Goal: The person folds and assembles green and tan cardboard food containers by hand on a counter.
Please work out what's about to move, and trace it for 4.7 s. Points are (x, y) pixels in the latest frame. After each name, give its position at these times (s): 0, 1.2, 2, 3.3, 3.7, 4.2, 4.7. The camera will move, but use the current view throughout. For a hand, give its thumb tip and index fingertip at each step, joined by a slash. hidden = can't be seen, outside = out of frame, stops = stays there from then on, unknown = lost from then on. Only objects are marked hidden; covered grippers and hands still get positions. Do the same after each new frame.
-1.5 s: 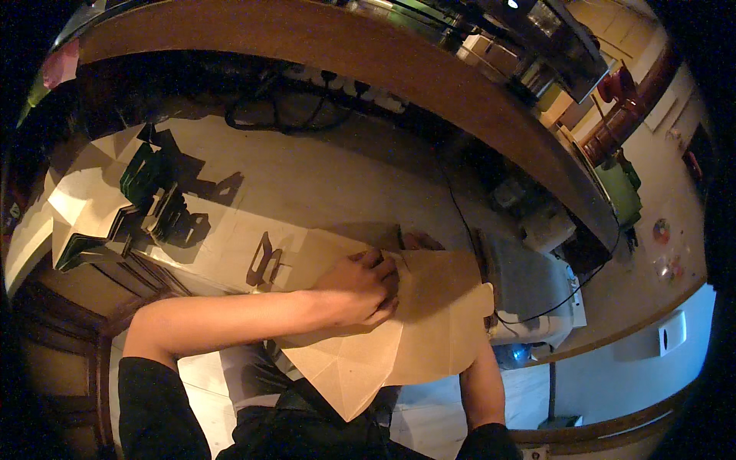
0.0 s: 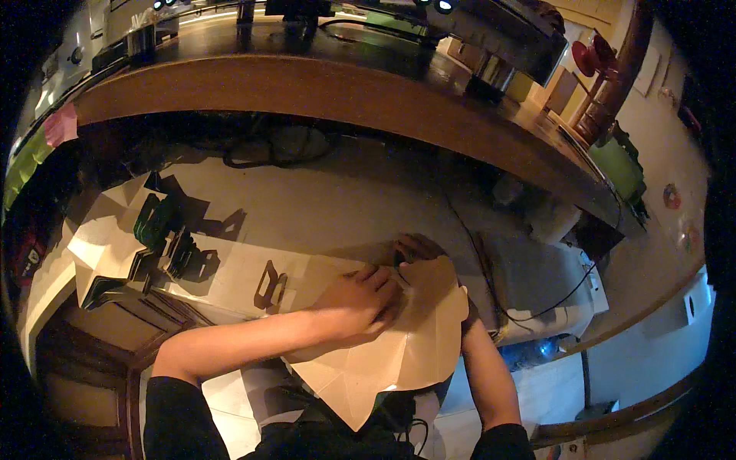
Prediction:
green and tan cardboard food container: (374, 333) (364, 335) (350, 334) (320, 308) (316, 297) (319, 290) (324, 285)
left hand: (393, 311)/(390, 295) (389, 313)/(390, 297) (374, 318)/(390, 300) (394, 289)/(375, 278) (362, 314)/(371, 303) (370, 316)/(368, 305) (368, 312)/(363, 301)
right hand: (403, 276)/(395, 250) (429, 272)/(410, 252) (411, 268)/(409, 245) (397, 326)/(400, 306) (384, 346)/(384, 312) (379, 350)/(383, 311) (383, 357)/(389, 320)

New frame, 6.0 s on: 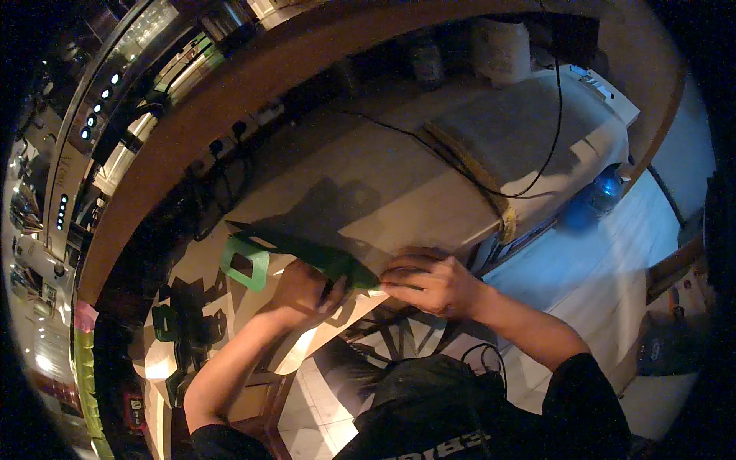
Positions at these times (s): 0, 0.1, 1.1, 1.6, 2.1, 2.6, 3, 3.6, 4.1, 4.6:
green and tan cardboard food container: (293, 282) (292, 283) (303, 249) (338, 266) (375, 288) (364, 303) (359, 305) (353, 304) (326, 309) (307, 280)
left hand: (340, 284)/(340, 269) (339, 284)/(337, 270) (368, 278)/(365, 248) (325, 278)/(298, 241) (365, 265)/(350, 227) (362, 264)/(351, 229) (367, 271)/(357, 234) (357, 290)/(364, 245) (337, 294)/(355, 264) (334, 278)/(351, 252)
right hand: (405, 301)/(389, 288) (404, 301)/(390, 288) (401, 294)/(392, 279) (453, 315)/(445, 297) (428, 196)/(411, 178) (389, 230)/(370, 222) (383, 226)/(363, 207) (397, 215)/(389, 206) (395, 261)/(397, 241) (385, 260)/(384, 234)

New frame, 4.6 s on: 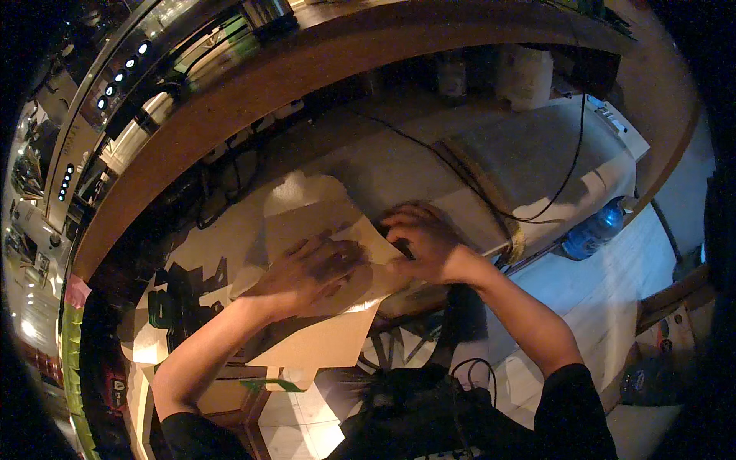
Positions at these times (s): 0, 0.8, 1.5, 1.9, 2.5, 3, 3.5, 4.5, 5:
green and tan cardboard food container: (311, 282) (301, 287) (308, 291) (306, 293) (311, 286) (312, 306) (304, 320) (306, 309) (322, 311)
left hand: (339, 283)/(359, 258) (356, 289)/(353, 277) (357, 288)/(348, 283) (359, 289)/(347, 285) (358, 291)/(354, 284) (346, 314)/(357, 305) (321, 302)/(345, 303) (323, 295)/(346, 299) (332, 288)/(365, 301)
right hand: (390, 270)/(392, 244) (390, 302)/(373, 271) (416, 311)/(404, 286) (430, 301)/(422, 279) (423, 293)/(423, 288) (419, 310)/(414, 325) (428, 325)/(426, 333) (407, 319)/(404, 329) (424, 346)/(430, 353)

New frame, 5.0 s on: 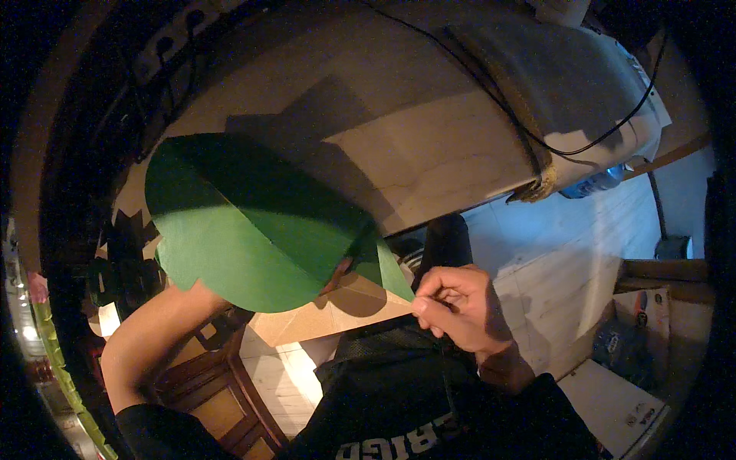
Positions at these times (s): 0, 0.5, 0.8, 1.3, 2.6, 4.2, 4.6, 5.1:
green and tan cardboard food container: (276, 253) (275, 209) (292, 182) (290, 183) (271, 166) (289, 220) (298, 214) (305, 224)
left hand: (290, 217)/(332, 234) (337, 267)/(349, 237) (345, 301)/(377, 234) (355, 296)/(373, 268) (391, 257)/(391, 228) (285, 236)/(250, 172) (262, 227)/(226, 175) (259, 240)/(225, 177)
right hand: (411, 305)/(418, 312) (419, 292)/(414, 262) (410, 283)/(404, 267) (415, 274)/(422, 263) (409, 252)/(410, 234) (322, 215)/(300, 152) (396, 261)/(365, 194) (418, 302)/(388, 226)

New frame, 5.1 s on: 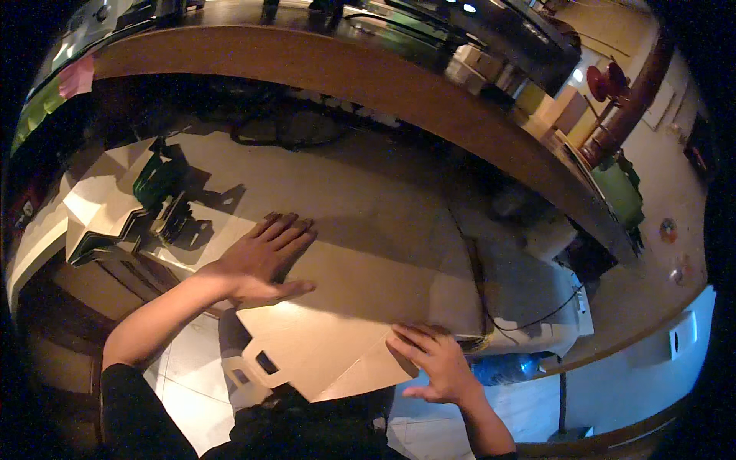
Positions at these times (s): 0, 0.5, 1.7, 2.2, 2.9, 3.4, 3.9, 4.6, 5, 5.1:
green and tan cardboard food container: (351, 299) (348, 313) (349, 319) (351, 326) (350, 301) (355, 294) (352, 297) (350, 284) (343, 287) (349, 288)
left hand: (309, 287)/(309, 229) (311, 301)/(317, 242) (306, 306)/(319, 247) (304, 309)/(318, 251) (158, 274)/(169, 252) (227, 299)/(232, 299) (273, 326)/(275, 320) (248, 319)/(251, 330) (290, 360)/(299, 343) (316, 369)/(316, 347)
right hand: (394, 379)/(394, 329) (431, 256)/(429, 251) (437, 257)/(433, 259) (430, 270)/(429, 268) (465, 272)/(463, 269) (476, 272)/(472, 270) (474, 272)/(474, 269) (473, 269)/(470, 270) (469, 266)/(468, 261) (466, 263)/(465, 257)

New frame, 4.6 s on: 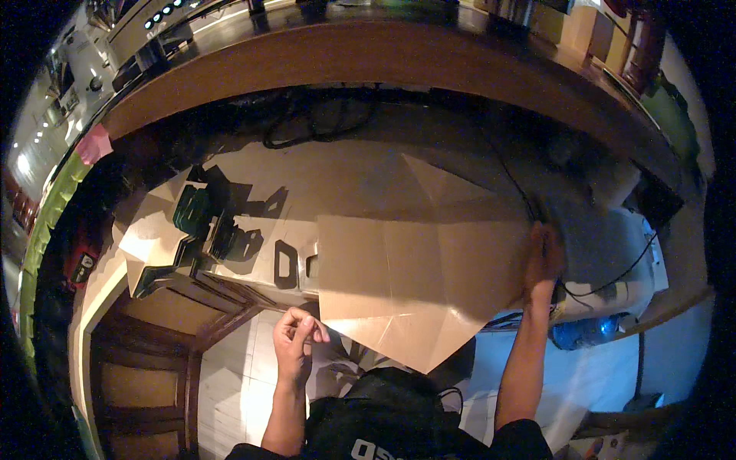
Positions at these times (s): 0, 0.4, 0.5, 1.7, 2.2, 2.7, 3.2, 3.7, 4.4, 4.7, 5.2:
green and tan cardboard food container: (414, 262) (406, 267) (409, 268) (376, 279) (380, 269) (414, 278) (432, 265) (410, 267) (427, 283) stops
left hand: (309, 316)/(314, 325) (352, 351)/(365, 330) (380, 357)/(383, 332) (290, 324)/(269, 277) (318, 323)/(304, 303) (391, 372)/(385, 361) (360, 408)/(356, 393) (295, 308)/(274, 262) (359, 300)/(343, 236) (381, 293)/(368, 239) (365, 321)/(364, 235)
right hand: (538, 228)/(536, 228) (534, 225)/(533, 219) (529, 222)/(528, 216) (479, 273)/(484, 218) (479, 263)/(489, 217) (569, 278)/(580, 249) (415, 384)/(415, 358) (455, 365)/(446, 361) (482, 311)/(512, 246) (474, 310)/(490, 258) (475, 308)/(488, 256)

